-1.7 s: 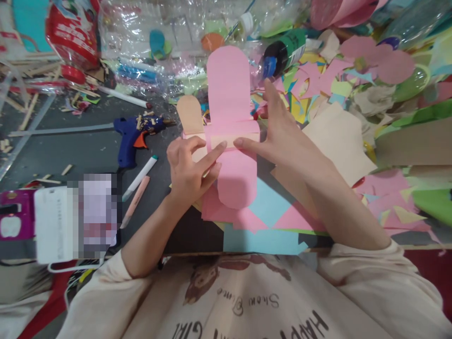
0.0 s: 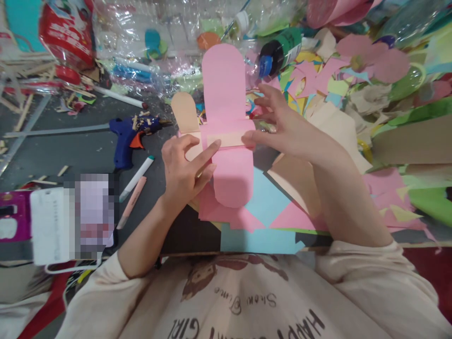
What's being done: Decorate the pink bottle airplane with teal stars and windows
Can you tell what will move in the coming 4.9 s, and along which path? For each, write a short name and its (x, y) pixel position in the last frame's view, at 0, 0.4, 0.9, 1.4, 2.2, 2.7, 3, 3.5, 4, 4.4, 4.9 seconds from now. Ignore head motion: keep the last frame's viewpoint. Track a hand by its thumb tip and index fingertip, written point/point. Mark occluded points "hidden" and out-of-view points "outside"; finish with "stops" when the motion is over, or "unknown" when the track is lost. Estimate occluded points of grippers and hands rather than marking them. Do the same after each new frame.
pink bottle airplane: (226, 131) (226, 132) (227, 132) (227, 132) (227, 133) (228, 132) (228, 132) (227, 117) (230, 108) stops
white and teal marker: (137, 178) (137, 178) (137, 178) (137, 178) (137, 178) (137, 178) (137, 178) (140, 174) (142, 160) (250, 190) (266, 182)
left hand: (213, 165)/(218, 143) (212, 168)/(217, 144) (216, 165)/(221, 142) (222, 167)/(221, 141) (214, 165)/(222, 145) (221, 166)/(225, 142) (207, 165)/(215, 139) (148, 157)/(153, 151) (144, 154)/(147, 143) (254, 190)/(267, 184) (241, 194)/(247, 187)
right hand: (245, 135)/(245, 86) (238, 137)/(244, 84) (240, 139)/(245, 82) (227, 145)/(242, 84) (239, 145)/(242, 95) (233, 145)/(241, 97) (245, 143)/(244, 100) (245, 129)/(249, 78) (296, 114)/(281, 141) (235, 198)/(230, 191) (248, 185)/(242, 195)

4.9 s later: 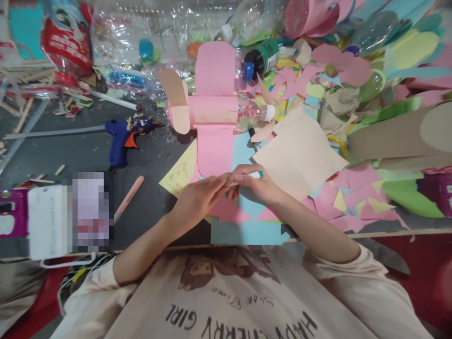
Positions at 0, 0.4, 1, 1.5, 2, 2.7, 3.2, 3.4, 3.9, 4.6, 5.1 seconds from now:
pink bottle airplane: (215, 109) (215, 109) (215, 109) (213, 131) (215, 126) (216, 128) stops
white and teal marker: (247, 176) (253, 168) (273, 148) (249, 170) (247, 175) (229, 158) (225, 160) (224, 161) (234, 159) (252, 158) (258, 158)
left hand: (227, 188)/(233, 182) (184, 168)/(191, 152) (206, 162)/(211, 150) (212, 177)/(213, 158) (212, 174)/(207, 152) stops
right hand: (231, 178)/(227, 188) (248, 159)/(241, 169) (277, 134)/(257, 143) (257, 164)/(230, 155) (252, 174)/(227, 162) (211, 160)/(219, 161) (211, 162)/(213, 163) (209, 162)/(212, 164) (217, 160)/(223, 165) (236, 158)/(240, 162) (241, 159)/(246, 162)

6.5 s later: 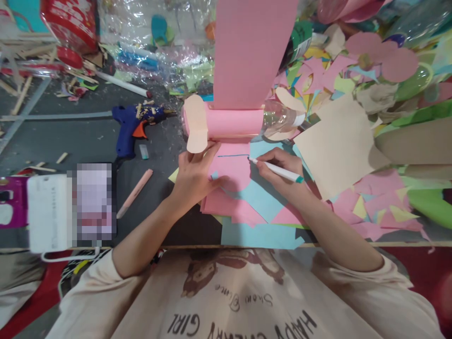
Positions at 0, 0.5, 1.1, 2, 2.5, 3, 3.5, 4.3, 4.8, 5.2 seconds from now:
white and teal marker: (276, 169) (269, 179) (258, 191) (252, 189) (266, 154) (260, 153) (259, 155) (258, 162) (255, 172) (252, 183)
left hand: (226, 174)/(218, 145) (228, 182)/(220, 145) (232, 185)/(220, 145) (227, 185)/(220, 145) (231, 185)/(219, 145) stops
right hand: (256, 165)/(258, 169) (247, 174)/(250, 181) (236, 187)/(236, 192) (229, 189)/(231, 194) (248, 155)/(245, 152) (248, 153)/(246, 148) (247, 153)/(244, 150) (244, 160)/(240, 160) (240, 171)/(237, 175) (237, 183)/(232, 187)

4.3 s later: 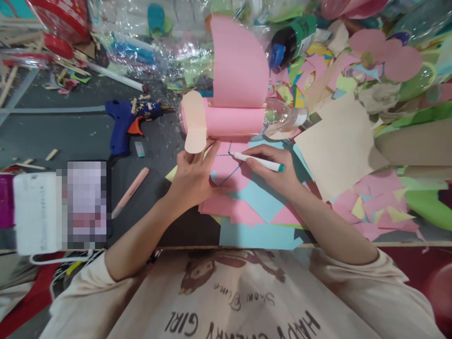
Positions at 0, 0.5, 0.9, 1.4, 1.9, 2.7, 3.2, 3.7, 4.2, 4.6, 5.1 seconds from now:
white and teal marker: (258, 162) (255, 172) (251, 183) (264, 152) (261, 153) (273, 161) (276, 167) (284, 162) (247, 164) (246, 164) (262, 168)
right hand: (244, 160)/(240, 160) (239, 171)/(236, 174) (236, 183)/(231, 186) (252, 151)/(248, 151) (248, 152)/(242, 147) (260, 161)/(256, 166) (265, 170)/(262, 177) (272, 161)/(266, 167) (234, 165)/(230, 162) (234, 166)/(229, 163) (246, 169)/(246, 173)

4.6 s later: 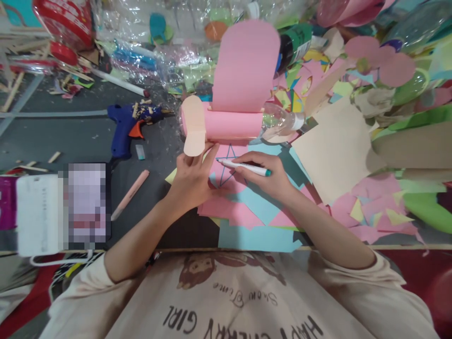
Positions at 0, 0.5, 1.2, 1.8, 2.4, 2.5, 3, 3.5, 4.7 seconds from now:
white and teal marker: (245, 167) (260, 171) (276, 173) (268, 161) (261, 154) (261, 154) (259, 162) (260, 156) (259, 161)
right hand: (233, 169)/(228, 166) (244, 172)/(245, 175) (261, 176)/(264, 183) (256, 158)/(255, 162) (248, 152)/(248, 152) (247, 152)/(248, 153) (245, 159)/(245, 162) (246, 154)/(247, 157) (244, 159)/(245, 163)

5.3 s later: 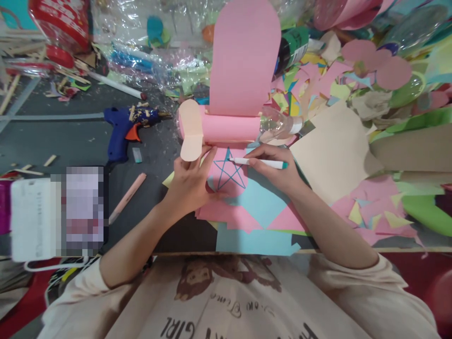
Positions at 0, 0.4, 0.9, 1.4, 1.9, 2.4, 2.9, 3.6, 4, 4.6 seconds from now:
white and teal marker: (259, 163) (260, 161) (261, 162) (262, 160) (261, 163) (255, 170) (254, 170) (254, 174) (255, 169) (256, 174)
right hand: (244, 160)/(246, 165) (246, 159)/(247, 164) (246, 159)/(249, 165) (250, 157)/(250, 163) (247, 161)/(248, 165) (245, 164)/(247, 171) (242, 166)/(245, 175) (240, 171)/(245, 179) (244, 165)/(245, 172) (241, 172)/(246, 182)

